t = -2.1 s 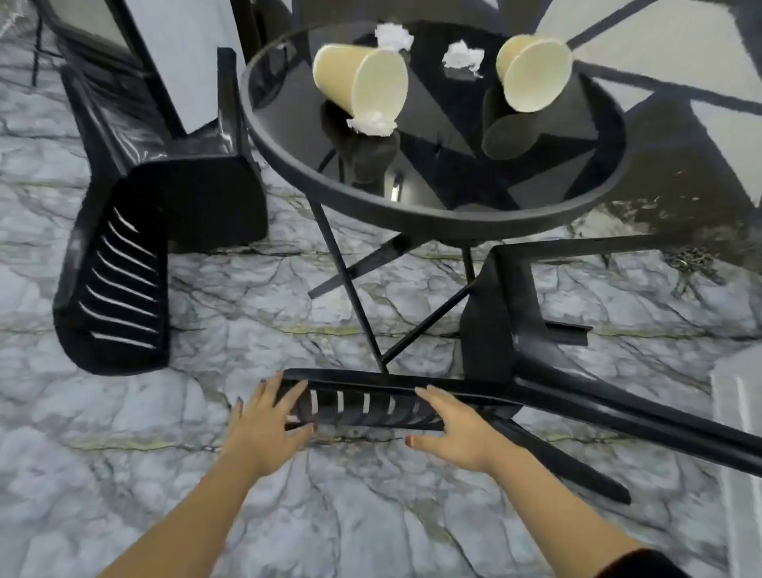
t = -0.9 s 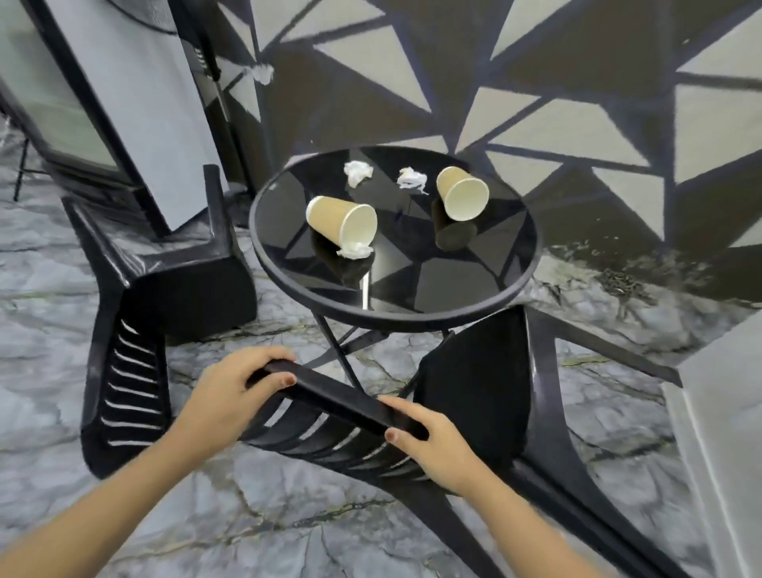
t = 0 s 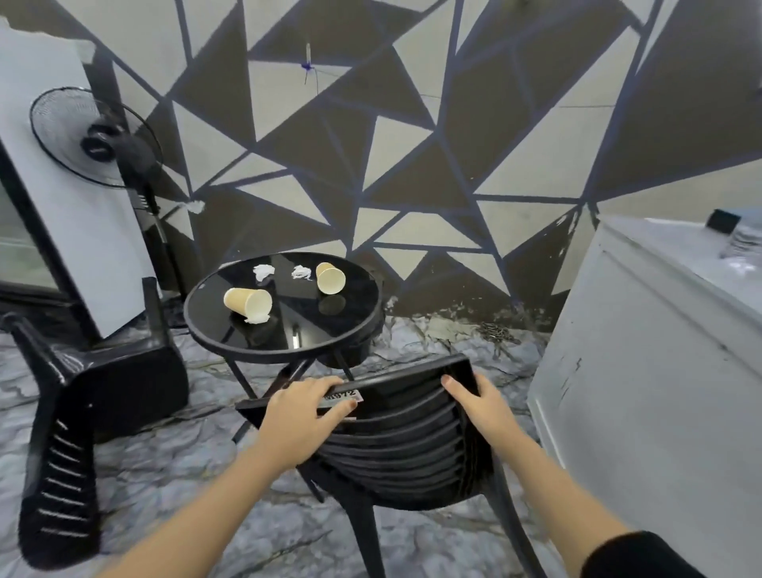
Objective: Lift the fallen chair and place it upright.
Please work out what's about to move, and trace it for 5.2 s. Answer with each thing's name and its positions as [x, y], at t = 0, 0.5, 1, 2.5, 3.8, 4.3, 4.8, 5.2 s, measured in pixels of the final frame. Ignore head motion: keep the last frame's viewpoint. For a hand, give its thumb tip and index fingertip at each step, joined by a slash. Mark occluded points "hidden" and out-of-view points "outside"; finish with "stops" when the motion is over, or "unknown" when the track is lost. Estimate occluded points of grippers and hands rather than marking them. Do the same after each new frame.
black plastic chair: [399, 459] [475, 455] [515, 458] [417, 423] [375, 429] [360, 430] [359, 440] [358, 432]
left hand: [349, 397]/[343, 376] [413, 409]/[422, 392] [486, 404]/[495, 397] [369, 329]/[369, 325] [361, 377]/[360, 375] [327, 381]/[336, 373] [335, 398]/[345, 391] [356, 387]/[343, 393]
right hand: [442, 372]/[458, 366] [584, 392]/[606, 375] [652, 428]/[665, 402] [480, 297]/[488, 292] [457, 309]/[464, 304] [446, 309]/[454, 301] [457, 317]/[461, 315] [421, 333]/[407, 319]

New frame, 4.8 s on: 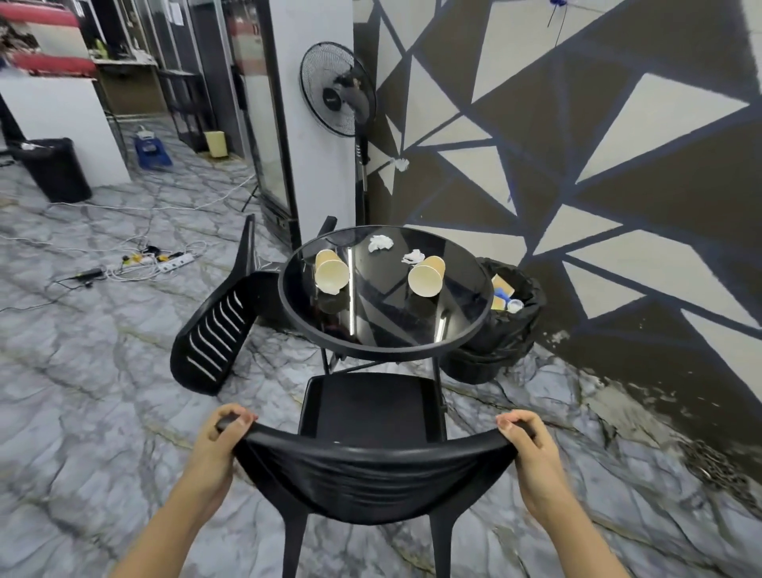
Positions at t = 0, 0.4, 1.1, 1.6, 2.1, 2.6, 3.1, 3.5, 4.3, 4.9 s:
black plastic chair: [371, 465] [374, 460] [335, 448] stops
black plastic chair: [244, 298] [244, 298] [244, 298] [244, 298] [244, 298] [244, 298] [244, 298] [244, 298] [254, 286] [252, 288]
left hand: [247, 416]/[246, 418] [247, 424]/[245, 419] outside outside outside outside [71, 225]/[89, 220] [144, 215]/[164, 213] [217, 264]/[232, 267] [212, 281]/[224, 287]
right hand: [496, 424]/[502, 426] [370, 416]/[378, 381] outside/[10, 499] outside/[22, 400] outside/[34, 320] outside/[53, 284] [101, 248]/[133, 253] [152, 238]/[183, 242] [201, 283]/[220, 292] [200, 287]/[211, 291]

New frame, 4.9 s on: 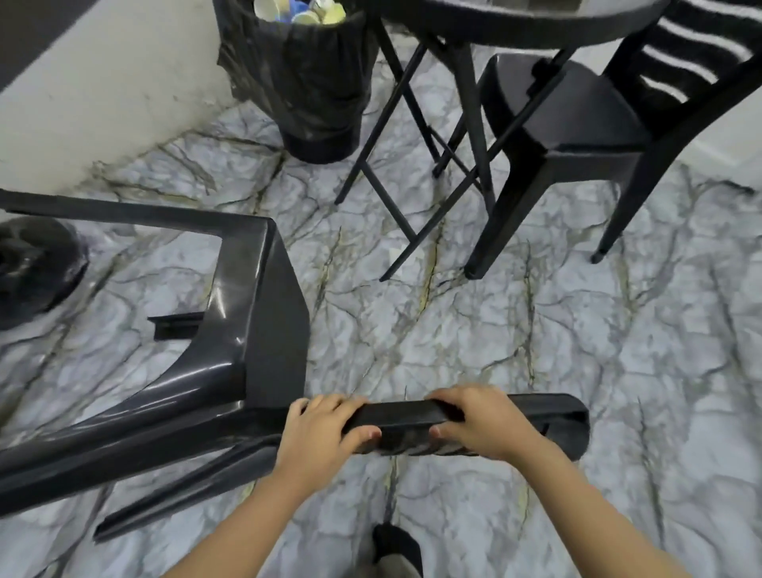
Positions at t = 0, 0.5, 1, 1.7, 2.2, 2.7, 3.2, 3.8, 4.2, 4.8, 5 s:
black plastic chair: [268, 399] [281, 389] [199, 475] outside outside outside outside [353, 305] [403, 228] [416, 268] [436, 272]
left hand: [372, 420]/[366, 393] [362, 384]/[380, 377] unknown
right hand: [426, 422]/[419, 394] outside unknown

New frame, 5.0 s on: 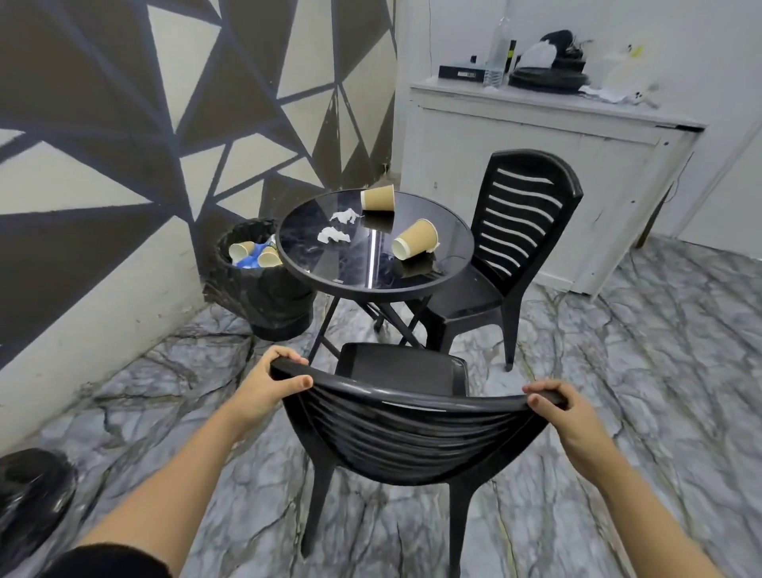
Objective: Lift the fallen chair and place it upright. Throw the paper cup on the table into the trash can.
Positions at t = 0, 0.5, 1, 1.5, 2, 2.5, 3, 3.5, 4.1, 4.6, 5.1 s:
black plastic chair: [399, 435] [389, 444] [434, 407] [434, 407] [434, 407] [434, 407] [434, 407] [434, 407] [434, 407] hidden hidden
tan paper cup: [416, 240] [416, 240] [416, 240] [416, 240] [416, 240] [416, 240] [416, 240] [413, 241] [414, 249] [391, 215] [291, 180]
tan paper cup: [377, 199] [377, 199] [377, 199] [377, 199] [377, 199] [377, 199] [377, 199] [382, 196] [393, 214] [367, 191] [260, 180]
left hand: [311, 379]/[302, 364] [317, 406]/[286, 352] [103, 510]/[90, 454] outside/[9, 405] [112, 307]/[124, 284] [211, 222]/[221, 207] [302, 194]/[315, 183] [367, 187]/[375, 174] [383, 204]/[396, 179] [360, 179]/[363, 153] [259, 166]/[247, 142]
right hand: [524, 398]/[526, 392] [351, 423]/[357, 367] [145, 522]/[195, 431] [46, 466]/[131, 391] [153, 319]/[201, 284] [239, 236]/[275, 216] [332, 216]/[369, 205] [397, 214]/[433, 207] [396, 230]/[431, 213] [374, 200]/[404, 179] [275, 173]/[297, 149]

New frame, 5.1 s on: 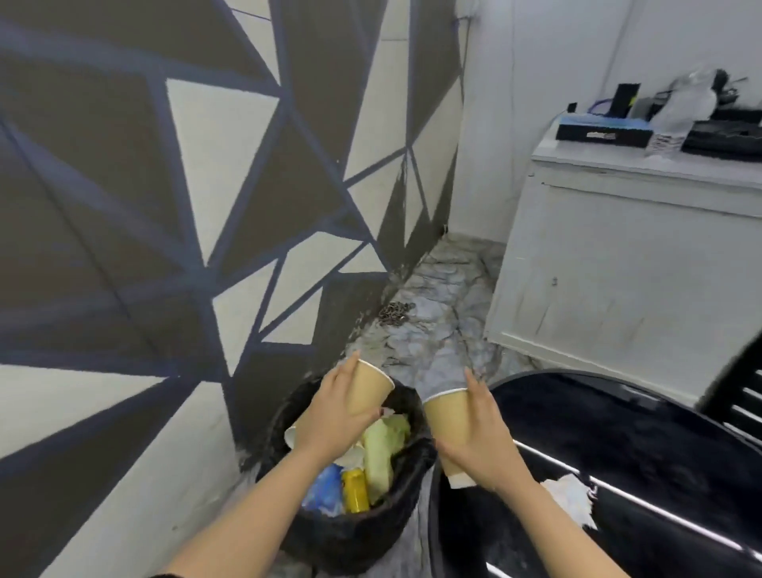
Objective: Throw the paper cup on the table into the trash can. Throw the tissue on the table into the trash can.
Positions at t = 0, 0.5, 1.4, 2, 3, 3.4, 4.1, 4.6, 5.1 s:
tan paper cup: [451, 429] [356, 432] [359, 487] stops
tan paper cup: [366, 391] [304, 421] [327, 483] stops
crumpled white tissue: outside outside outside outside outside outside [390, 453] [351, 474] [336, 497]
crumpled white tissue: outside outside outside outside outside outside [331, 433] [310, 452] [311, 485]
left hand: [383, 405]/[354, 345] [303, 426]/[285, 375] [309, 431]/[281, 403] [439, 392]/[426, 344] outside outside/[635, 565] [345, 431]/[340, 404] [315, 446]/[309, 428] [327, 447]/[305, 418]
right hand: [428, 435]/[465, 364] [329, 432]/[363, 379] [325, 440]/[364, 404] [446, 406]/[495, 364] outside outside [393, 440]/[398, 404] [354, 465]/[360, 443] [337, 467]/[363, 435]

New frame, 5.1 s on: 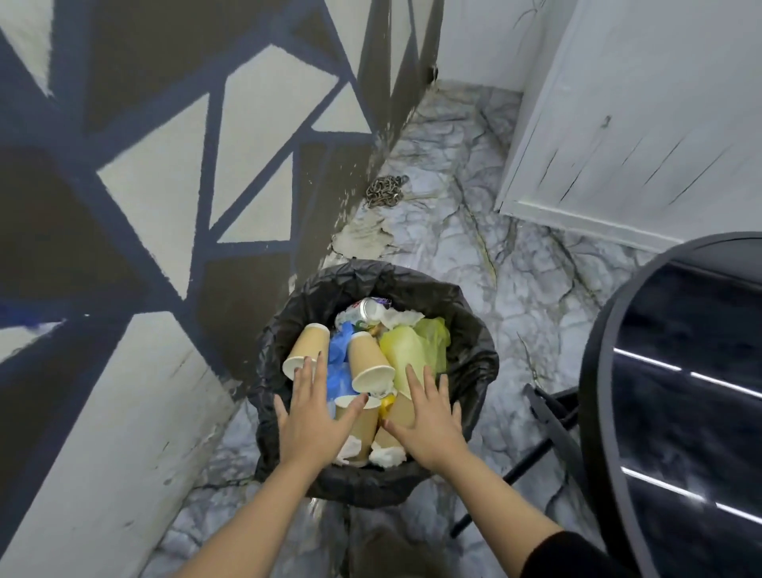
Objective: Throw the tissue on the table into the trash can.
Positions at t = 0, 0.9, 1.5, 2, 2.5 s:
left hand: [362, 391]/[316, 350] outside outside/[738, 367] outside/[736, 368] [757, 440]/[713, 338]
right hand: [380, 414]/[409, 361] outside outside outside outside

